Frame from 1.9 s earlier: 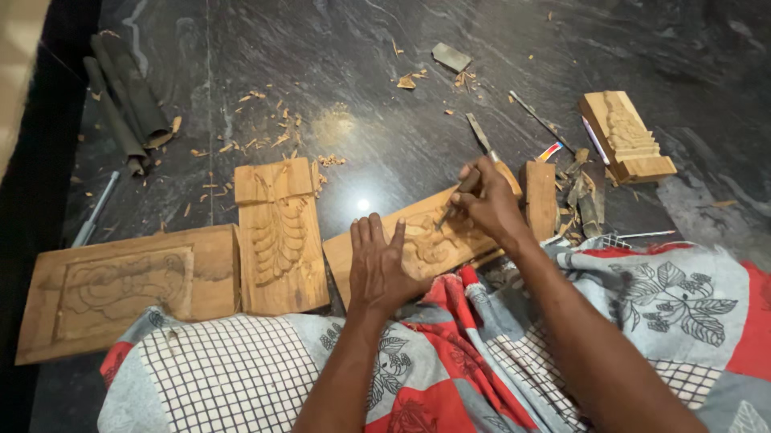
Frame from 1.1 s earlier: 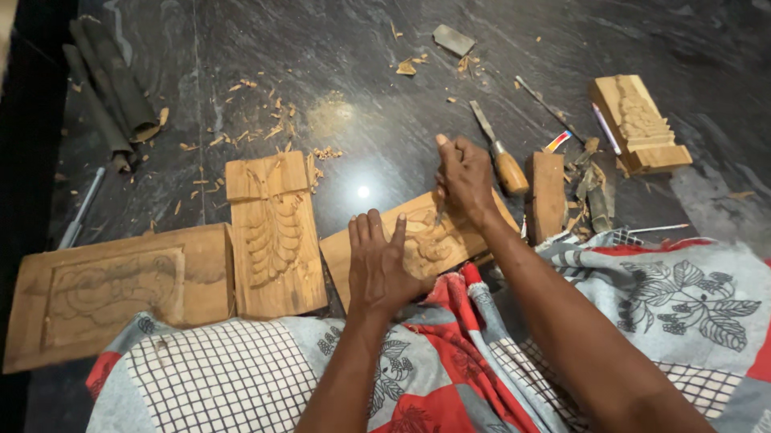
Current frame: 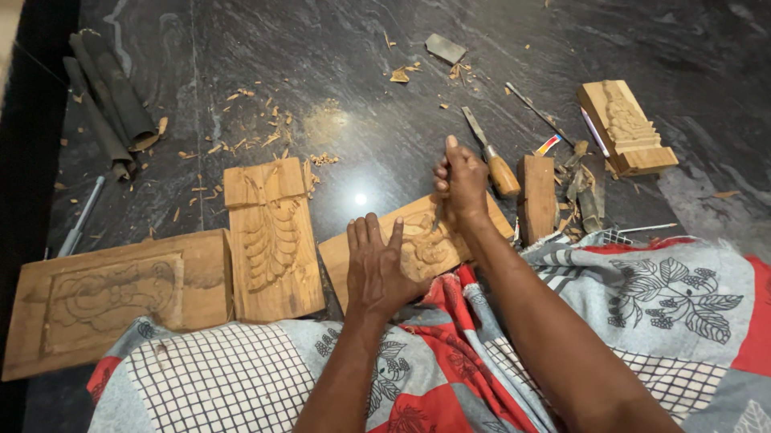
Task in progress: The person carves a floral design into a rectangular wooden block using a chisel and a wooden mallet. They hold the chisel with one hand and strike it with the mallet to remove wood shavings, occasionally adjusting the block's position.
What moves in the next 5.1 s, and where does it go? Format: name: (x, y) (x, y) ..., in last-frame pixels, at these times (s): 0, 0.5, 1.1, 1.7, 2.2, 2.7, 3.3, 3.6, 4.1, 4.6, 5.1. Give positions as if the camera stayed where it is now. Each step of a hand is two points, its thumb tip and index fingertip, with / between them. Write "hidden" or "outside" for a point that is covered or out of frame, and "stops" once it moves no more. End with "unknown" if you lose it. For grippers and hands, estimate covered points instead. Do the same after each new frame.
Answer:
slim carving chisel with dark handle: (442, 192) (438, 191) (415, 197) (450, 196) (434, 194) (457, 195) (449, 197) (435, 204) (471, 192) (444, 201) (431, 204)
right hand: (452, 139)/(448, 163) (444, 136)/(438, 160) (403, 155)/(407, 176) (459, 143)/(453, 166) (431, 150)/(430, 169) (472, 146)/(464, 167) (460, 153)/(453, 172) (438, 156)/(441, 177) (492, 139)/(486, 160) (450, 146)/(448, 167) (424, 159)/(428, 176)

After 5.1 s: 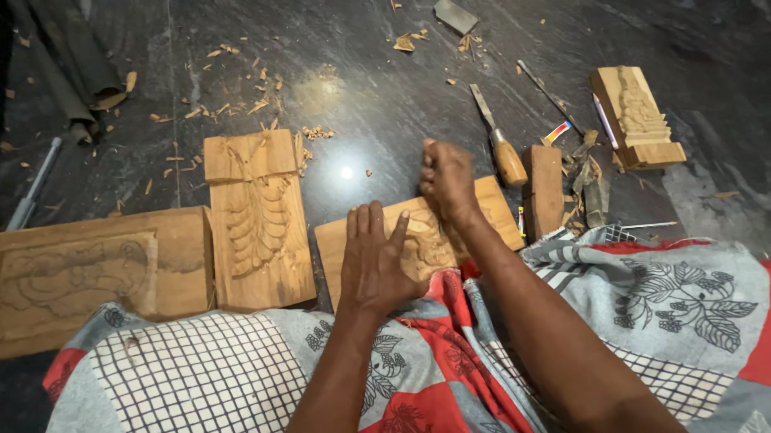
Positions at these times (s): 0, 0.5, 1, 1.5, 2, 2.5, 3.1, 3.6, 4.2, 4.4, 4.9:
slim carving chisel with dark handle: (434, 194) (448, 191) (435, 192) (455, 190) (451, 188) (454, 189) (461, 186) (447, 191) (456, 194) (419, 214) (490, 185)
left hand: (428, 284)/(403, 212) (430, 283)/(404, 211) (428, 282)/(405, 212) (434, 280)/(403, 209) (434, 278)/(403, 206) (434, 277)/(407, 207) (431, 276)/(405, 204) (436, 277)/(404, 203) (435, 272)/(404, 202) (442, 260)/(406, 197) (438, 275)/(405, 204)
right hand: (429, 145)/(433, 164) (459, 137)/(456, 155) (431, 145)/(438, 165) (471, 139)/(467, 157) (464, 132)/(459, 150) (469, 133)/(467, 150) (482, 136)/(474, 155) (457, 142)/(457, 160) (471, 145)/(463, 167) (431, 168)/(430, 190) (522, 140)/(518, 163)

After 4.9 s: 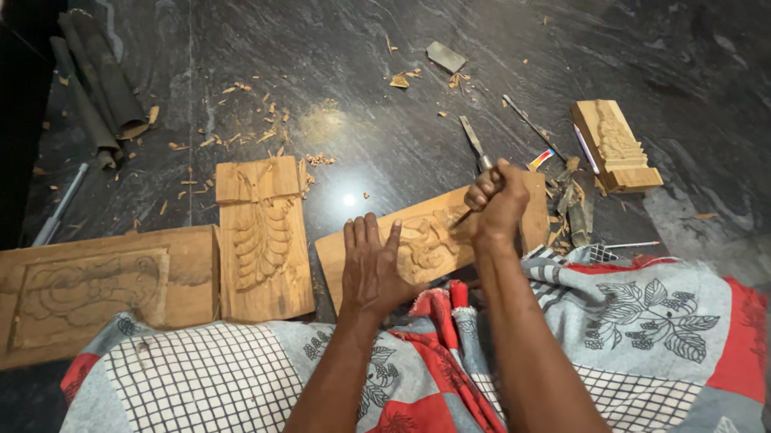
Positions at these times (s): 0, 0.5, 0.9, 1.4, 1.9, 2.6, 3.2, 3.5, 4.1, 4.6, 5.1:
slim carving chisel with dark handle: (476, 202) (447, 198) (435, 201) (428, 199) (445, 202) (433, 200) (446, 200) (441, 198) (430, 201) (425, 208) (440, 198)
right hand: (505, 160)/(501, 181) (464, 143)/(462, 164) (436, 148)/(439, 169) (419, 150)/(425, 166) (451, 150)/(453, 169) (432, 148)/(433, 165) (448, 145)/(450, 162) (446, 140)/(445, 161) (420, 152)/(425, 168) (404, 164)/(411, 179) (447, 144)/(444, 163)

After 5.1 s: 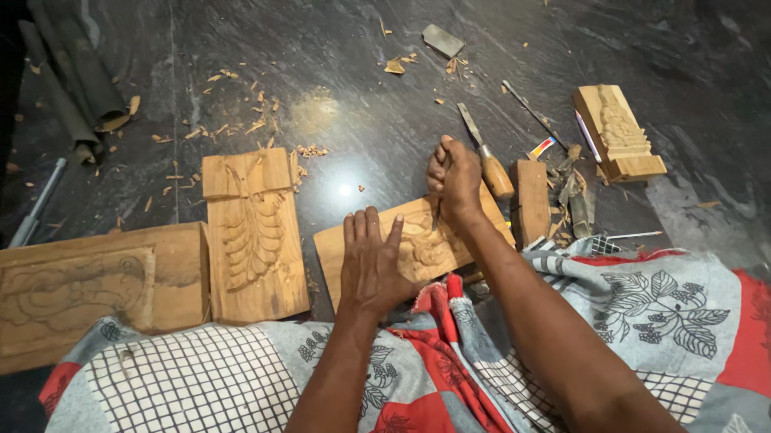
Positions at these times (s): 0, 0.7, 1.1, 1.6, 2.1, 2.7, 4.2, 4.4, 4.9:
right hand: (447, 137)/(444, 157) (430, 148)/(432, 164) (414, 148)/(419, 164) (434, 145)/(443, 160) (450, 134)/(447, 153) (420, 137)/(424, 153) (461, 139)/(453, 158) (465, 140)/(459, 157) (442, 141)/(438, 159)

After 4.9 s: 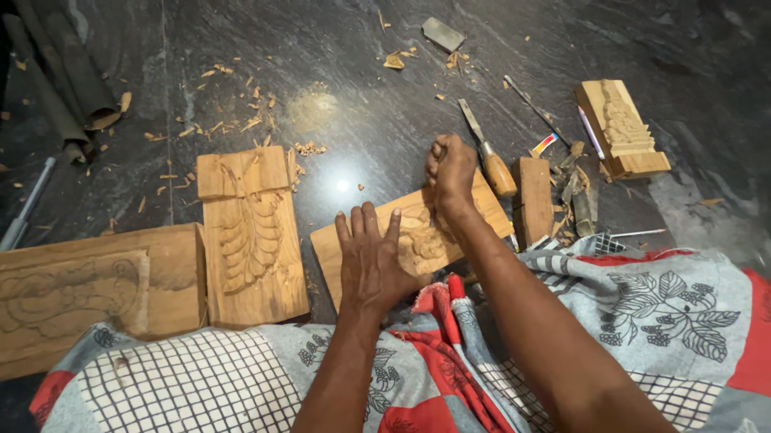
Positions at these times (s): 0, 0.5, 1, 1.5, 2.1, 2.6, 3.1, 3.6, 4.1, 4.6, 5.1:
slim carving chisel with dark handle: (437, 190) (449, 192) (444, 190) (432, 189) (432, 190) (435, 193) (449, 191) (435, 191) (471, 191) (454, 191) (453, 192)
right hand: (443, 137)/(439, 156) (469, 138)/(465, 154) (457, 135)/(451, 155) (431, 137)/(428, 155) (439, 139)/(437, 153) (443, 140)/(433, 159) (464, 140)/(457, 159) (444, 142)/(433, 160) (498, 144)/(488, 159) (480, 147)/(468, 160) (479, 148)/(469, 160)

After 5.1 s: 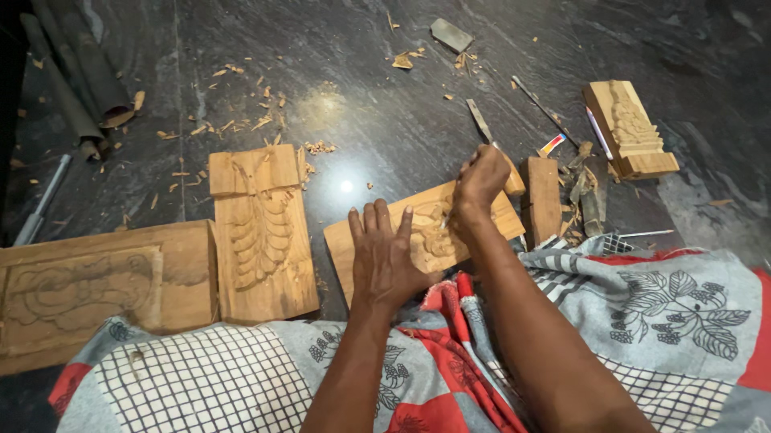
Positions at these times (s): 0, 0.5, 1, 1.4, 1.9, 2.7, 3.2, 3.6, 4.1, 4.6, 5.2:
rectangular wooden block with carved figure: (423, 238) (423, 238) (454, 228) (437, 218) (435, 218) (423, 243) (411, 232) (424, 230) (426, 239) (430, 245) (430, 245)
slim carving chisel with dark handle: (461, 192) (447, 186) (647, 218) (651, 219) (632, 221) (531, 206) (481, 206) (507, 185) (516, 187) (461, 227) (409, 209)
left hand: (441, 277)/(406, 206) (440, 274)/(405, 203) (423, 302)/(396, 205) (405, 236)/(411, 250) (432, 250)/(423, 254) (450, 282)/(378, 215) (439, 289)/(390, 208) (431, 270)/(421, 203) (419, 300)/(407, 205) (455, 249)/(450, 212) (419, 215)/(423, 206)
right hand: (488, 148)/(477, 160) (489, 142)/(484, 152) (695, 166)/(685, 180) (702, 165)/(690, 181) (687, 174)/(683, 193) (530, 190)/(517, 184) (484, 209)/(479, 198) (508, 195)/(502, 182) (519, 201)/(519, 180) (458, 229)/(461, 200) (543, 209)/(559, 203)

